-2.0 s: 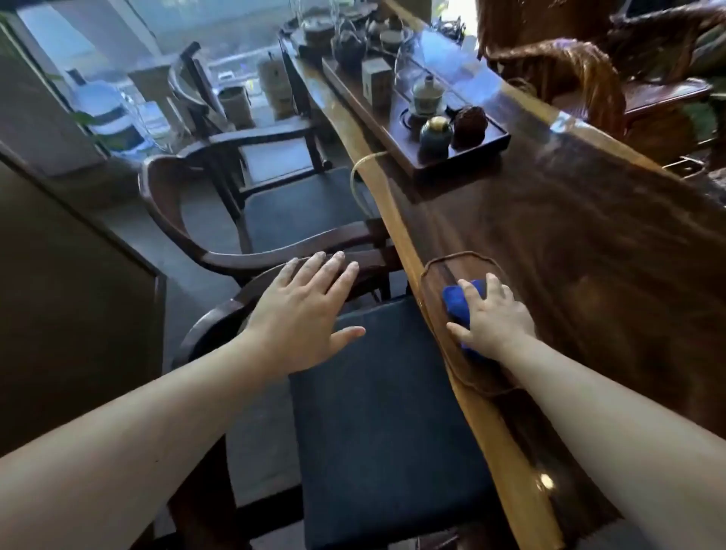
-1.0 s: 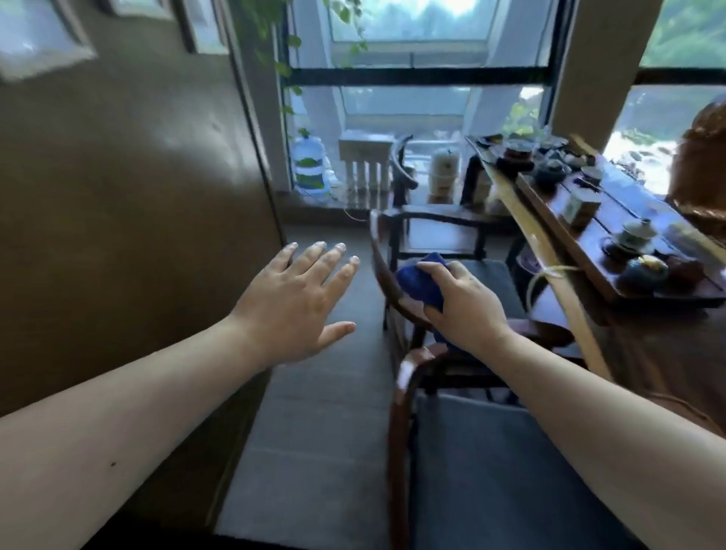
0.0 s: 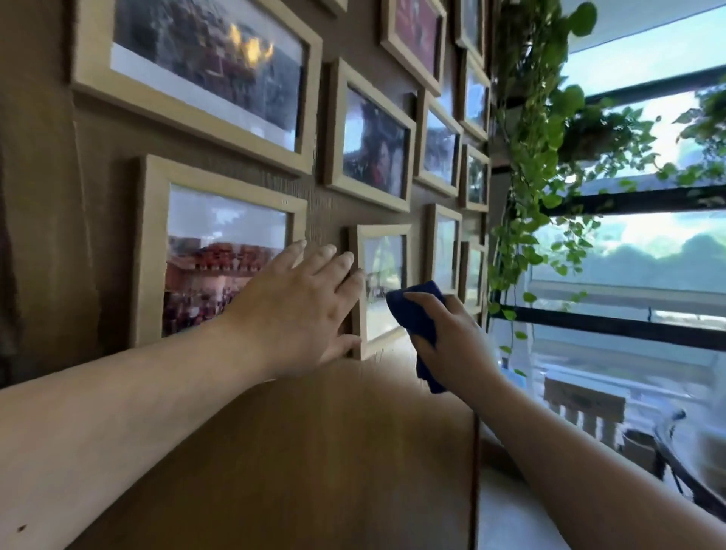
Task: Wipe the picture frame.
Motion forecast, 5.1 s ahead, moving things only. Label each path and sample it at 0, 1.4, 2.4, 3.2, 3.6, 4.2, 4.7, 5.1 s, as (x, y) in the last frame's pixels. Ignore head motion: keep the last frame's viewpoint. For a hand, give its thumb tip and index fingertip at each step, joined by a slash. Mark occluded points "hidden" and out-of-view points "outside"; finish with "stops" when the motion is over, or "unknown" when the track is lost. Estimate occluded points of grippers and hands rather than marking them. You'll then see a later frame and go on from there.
blue rag: (420, 321) (413, 279) (390, 337) (452, 288) (481, 252) (455, 230) (462, 239) (465, 251)
left hand: (370, 333)/(370, 256) (373, 293)/(377, 220) (371, 295)/(375, 222) (428, 273)/(429, 223) (459, 245)/(462, 203) (445, 240)/(449, 200) stops
right hand: (412, 330)/(410, 291) (404, 294)/(402, 274) (390, 353)/(376, 335) (443, 294)/(438, 268) (472, 255)/(470, 236) (445, 237)/(445, 218) (454, 238)/(451, 223) (459, 257)/(457, 242)

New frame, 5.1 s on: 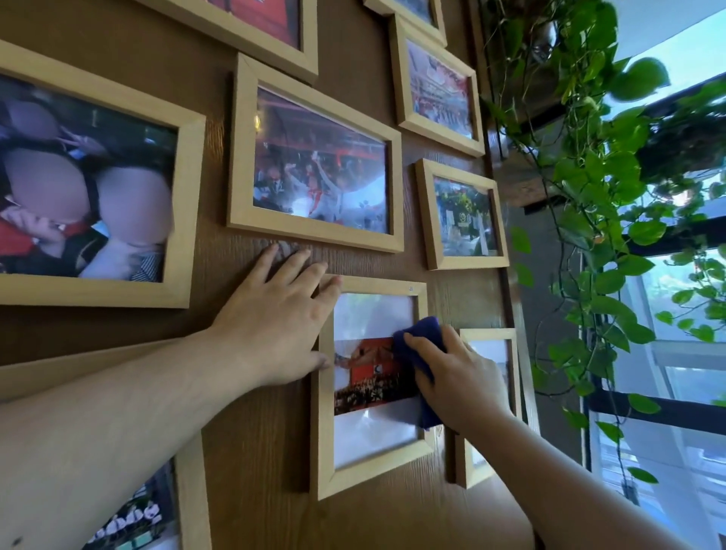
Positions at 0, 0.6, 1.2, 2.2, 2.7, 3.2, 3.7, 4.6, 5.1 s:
blue rag: (421, 358) (424, 385) (425, 451) (298, 144) (381, 179) (346, 181) (294, 192) (312, 182) outside
left hand: (343, 353)/(347, 263) (342, 354)/(345, 266) (341, 354)/(345, 266) (280, 206)/(253, 101) (282, 210)/(257, 105) (285, 217)/(258, 107) (288, 217)/(260, 111) (159, 214)/(140, 66) outside
right hand: (414, 370)/(408, 338) (419, 402)/(407, 374) (420, 461)/(399, 433) (285, 136)/(276, 91) (380, 162)/(382, 138) (334, 187)/(324, 154) (295, 214)/(272, 180) (300, 189)/(289, 150) outside

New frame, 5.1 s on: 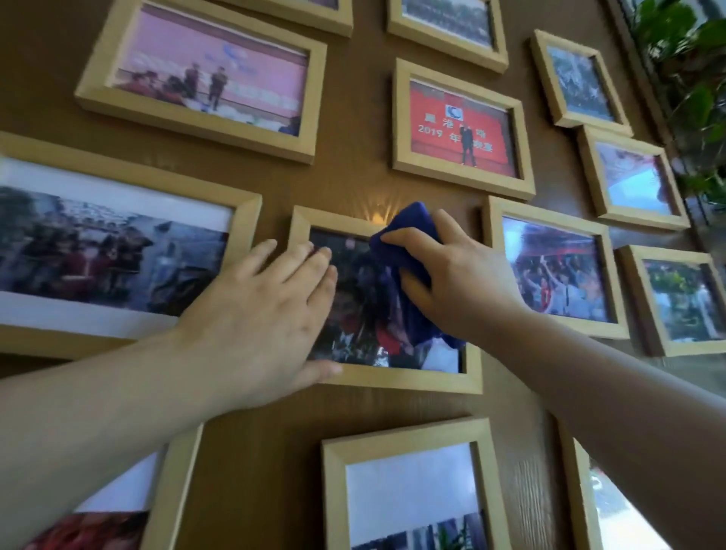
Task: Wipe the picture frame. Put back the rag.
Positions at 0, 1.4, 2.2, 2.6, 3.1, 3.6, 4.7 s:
blue rag: (411, 268) (442, 338) (428, 362) (492, 387) outside hidden hidden
left hand: (343, 361)/(319, 267) (314, 369)/(298, 264) (317, 368)/(299, 262) (371, 397)/(362, 299) outside/(649, 466) unknown
right hand: (397, 269)/(389, 230) (432, 335)/(426, 300) (428, 384)/(406, 347) (484, 390)/(459, 333) outside unknown

